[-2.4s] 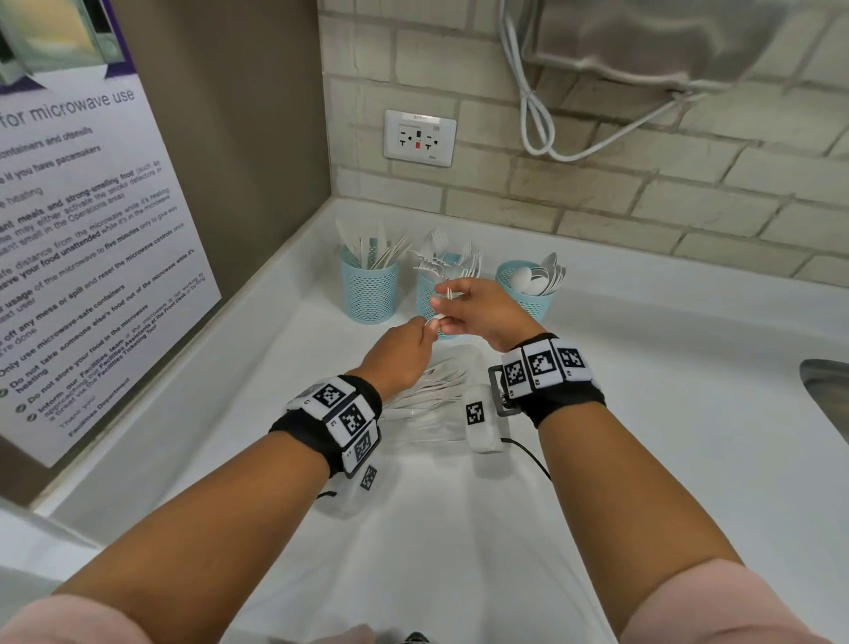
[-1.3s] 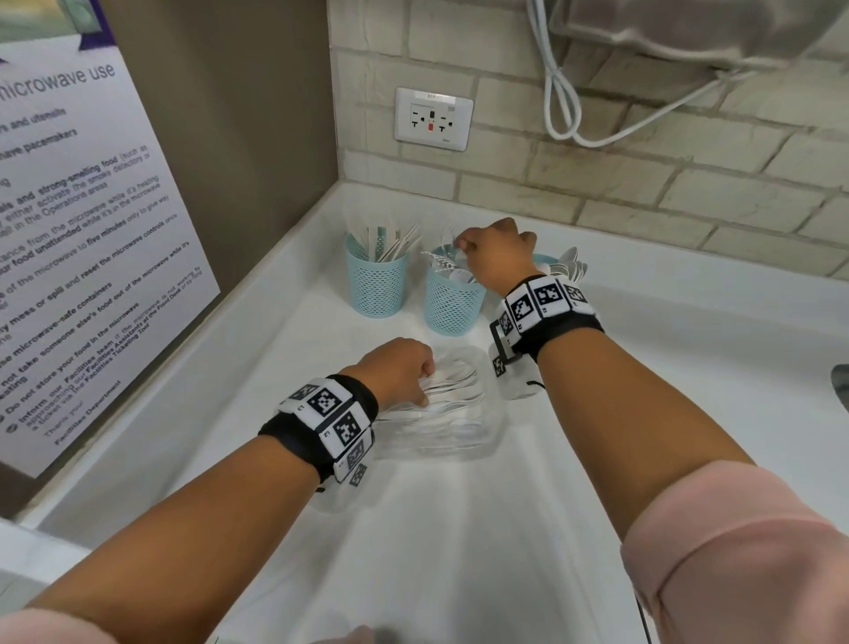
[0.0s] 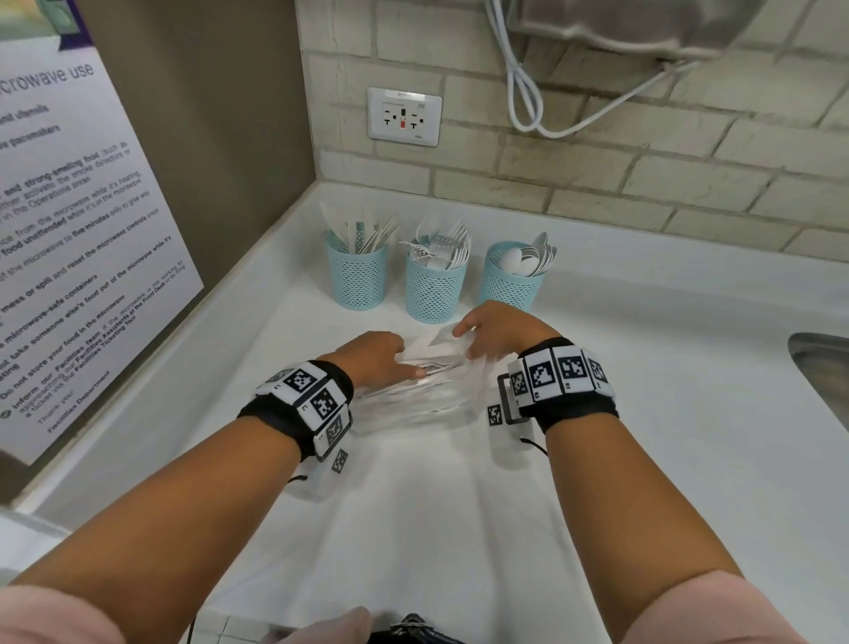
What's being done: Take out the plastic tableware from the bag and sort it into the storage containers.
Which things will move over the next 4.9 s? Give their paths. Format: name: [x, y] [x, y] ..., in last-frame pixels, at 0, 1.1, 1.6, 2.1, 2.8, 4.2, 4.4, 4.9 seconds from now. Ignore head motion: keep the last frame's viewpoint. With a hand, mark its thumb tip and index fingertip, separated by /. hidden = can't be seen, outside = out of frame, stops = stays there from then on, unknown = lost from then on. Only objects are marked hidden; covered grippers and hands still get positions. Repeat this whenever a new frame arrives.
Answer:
pair of white plastic spoons: [435, 351] [420, 305] [421, 309] [415, 308] [472, 271] hidden hidden hidden
left hand: [427, 367]/[402, 364] [432, 299]/[436, 315] [422, 307]/[442, 307] [417, 287]/[445, 311] [441, 279]/[464, 301] [430, 287]/[449, 288] [421, 279]/[445, 291] [391, 254]/[437, 296]
right hand: [471, 356]/[454, 334] [434, 269]/[437, 277] [442, 283]/[451, 272] [444, 265]/[446, 255] [502, 227]/[500, 243] [435, 229]/[439, 221] [433, 259]/[433, 252] [401, 255]/[391, 244]

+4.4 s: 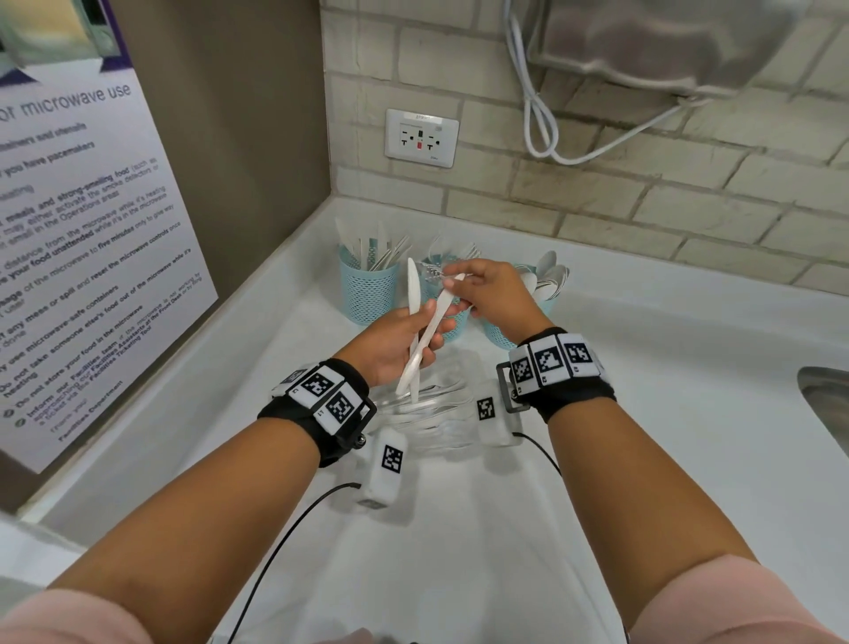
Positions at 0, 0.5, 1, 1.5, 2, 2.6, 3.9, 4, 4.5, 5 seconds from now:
clear plastic bag of cutlery: [432, 412] [432, 412] [432, 412] [432, 412] [432, 412] [441, 394] [424, 387] [424, 390] [425, 397] [450, 404]
pair of white plastic knives: [418, 329] [408, 328] [423, 209] [364, 257] hidden hidden hidden hidden hidden hidden
left hand: [433, 299]/[456, 312] [405, 274]/[448, 317] [391, 314]/[405, 340] [406, 394]/[409, 380] [421, 400]/[425, 380] [425, 391]/[422, 368] [355, 368]/[360, 374] [354, 372]/[363, 372] [380, 360]/[359, 360] [447, 400]/[444, 391]
right hand: [445, 280]/[445, 272] [414, 275]/[404, 264] [465, 171]/[466, 164] [383, 252]/[363, 244] [430, 293]/[426, 302] [479, 373]/[460, 342] [497, 387]/[490, 381] [505, 395]/[496, 388] [477, 358]/[478, 369] [480, 361]/[478, 365]

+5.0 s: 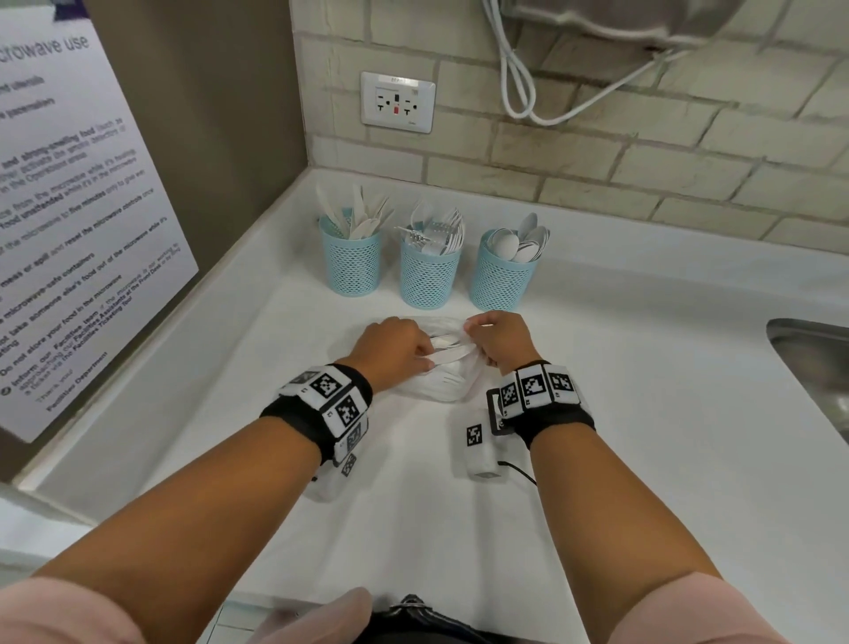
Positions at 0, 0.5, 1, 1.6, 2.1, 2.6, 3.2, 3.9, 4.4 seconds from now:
white plastic spoon: hidden hidden hidden hidden hidden [440, 335] [430, 291] [431, 298] [505, 222]
bunch of white plastic forks: hidden hidden hidden hidden hidden [429, 333] [417, 287] [419, 302] [428, 291]
pair of white plastic knives: hidden hidden hidden hidden hidden [422, 320] [407, 285] [401, 304] [410, 288]
left hand: [435, 362]/[432, 355] [435, 354]/[427, 346] [420, 379]/[418, 370] [435, 362]/[430, 353] [431, 360]/[413, 364] [433, 330]/[428, 336] [434, 263]/[444, 277] [430, 295]/[445, 290] [436, 269]/[454, 267]
right hand: [466, 324]/[464, 328] [465, 353]/[471, 356] [484, 350]/[483, 336] [482, 349]/[484, 333] [480, 347]/[484, 336] [489, 341]/[489, 329] [443, 250]/[446, 246] [454, 259]/[450, 257] [533, 175]/[543, 171]

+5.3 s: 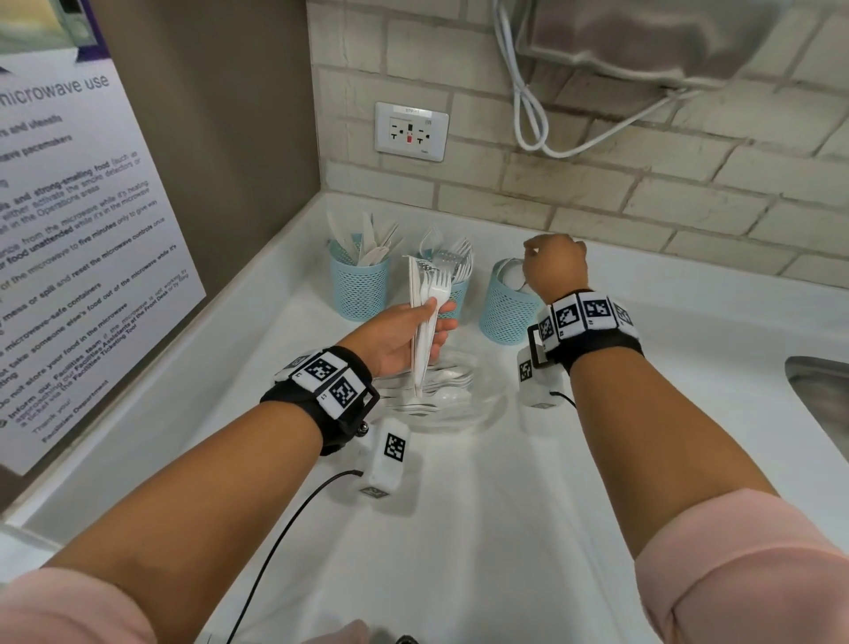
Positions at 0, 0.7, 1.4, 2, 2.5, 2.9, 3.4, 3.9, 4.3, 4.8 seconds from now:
bunch of white plastic forks: [427, 325] [428, 323] [430, 310] [483, 223] [435, 260] hidden hidden hidden hidden hidden
pair of white plastic knives: [415, 323] [408, 323] [400, 329] [393, 322] [394, 326] [397, 322] [392, 320] [402, 219] [363, 239] hidden
left hand: [435, 302]/[455, 307] [434, 302]/[452, 304] [419, 298]/[444, 323] [406, 296]/[414, 300] [407, 299]/[425, 299] [398, 280]/[428, 291] [383, 267]/[427, 290] [357, 274]/[390, 297] [395, 345]/[400, 349] [411, 369]/[413, 358]
right hand: [536, 252]/[524, 248] [442, 293]/[445, 273] [454, 282]/[455, 266] [511, 196]/[521, 168] [450, 252]/[445, 231] [415, 239]/[415, 237] [403, 263]/[397, 247] [430, 173]/[425, 158] [368, 212]/[356, 214] [416, 255]/[416, 262]

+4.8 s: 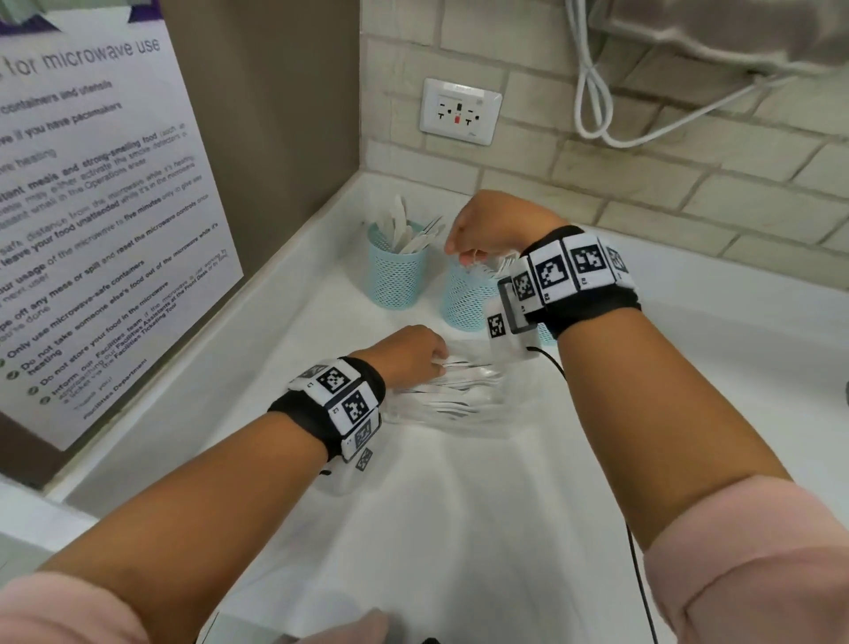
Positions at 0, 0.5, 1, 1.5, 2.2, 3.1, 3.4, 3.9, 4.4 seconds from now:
clear plastic bag of cutlery: [454, 392] [467, 387] [467, 373] [472, 378] [474, 388] [460, 393] stops
white plastic fork: hidden hidden hidden hidden hidden [468, 325] [470, 317] [474, 306] [515, 191]
white plastic knife: hidden hidden hidden hidden hidden [461, 345] [473, 340] [464, 338] [447, 306]
white plastic spoon: hidden hidden [472, 358] [478, 365] [475, 368] [448, 335] [454, 333] [448, 325] [426, 313]
left hand: [444, 364]/[446, 352] [452, 374]/[447, 353] [454, 377]/[440, 358] [458, 374]/[450, 361] [456, 385]/[445, 382] [472, 336]/[474, 337] [475, 333]/[482, 319] [473, 327]/[479, 312] [449, 303]/[456, 295]
right hand: [460, 246]/[458, 254] [496, 371]/[495, 332] [513, 326]/[511, 337] [515, 324]/[512, 336] [518, 335]/[510, 343] [497, 295]/[502, 291] [498, 305]/[504, 286] [497, 277]/[498, 282] [565, 152]/[561, 140]

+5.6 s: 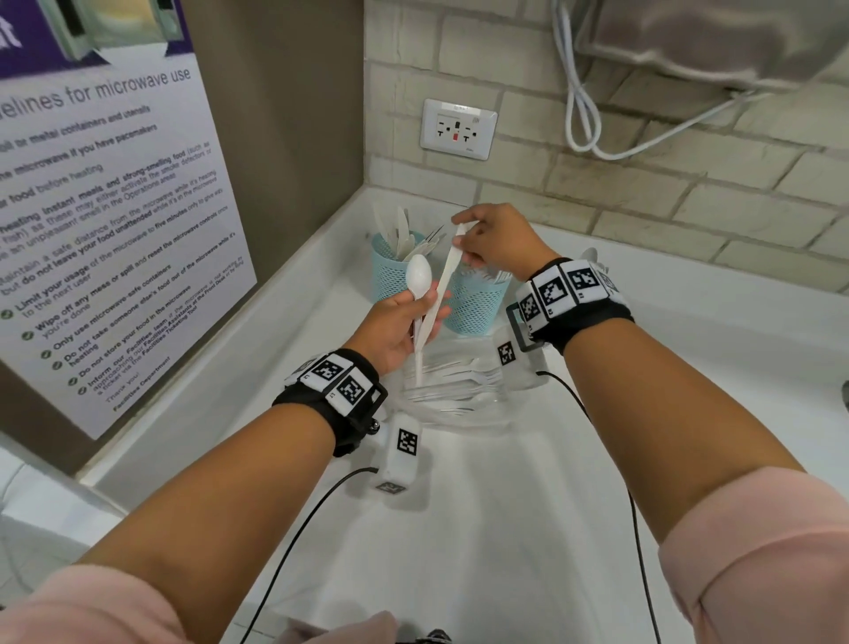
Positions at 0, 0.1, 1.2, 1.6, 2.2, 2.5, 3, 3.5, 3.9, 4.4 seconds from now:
clear plastic bag of cutlery: [454, 389] [454, 389] [454, 389] [454, 389] [454, 389] [454, 389] [454, 389] [483, 391] stops
white plastic knife: [440, 287] [438, 258] [423, 239] hidden hidden hidden hidden hidden hidden hidden
white plastic spoon: [418, 312] [408, 302] [403, 301] [458, 311] [577, 253] [556, 272] hidden hidden hidden hidden
left hand: [434, 291]/[445, 287] [420, 278]/[430, 277] [409, 286]/[414, 284] [466, 297]/[472, 298] [458, 393]/[454, 362] [459, 393]/[453, 366] [457, 398]/[451, 371] [453, 387]/[446, 377] [463, 381]/[447, 364] [451, 373]/[440, 366]
right hand: [455, 235]/[453, 220] [461, 203]/[457, 189] [438, 204]/[429, 202] [482, 249]/[471, 258] [614, 202]/[603, 205] [557, 259]/[554, 250] [518, 315]/[512, 326] [519, 374]/[497, 349] [523, 380]/[499, 354] [526, 378]/[503, 355]

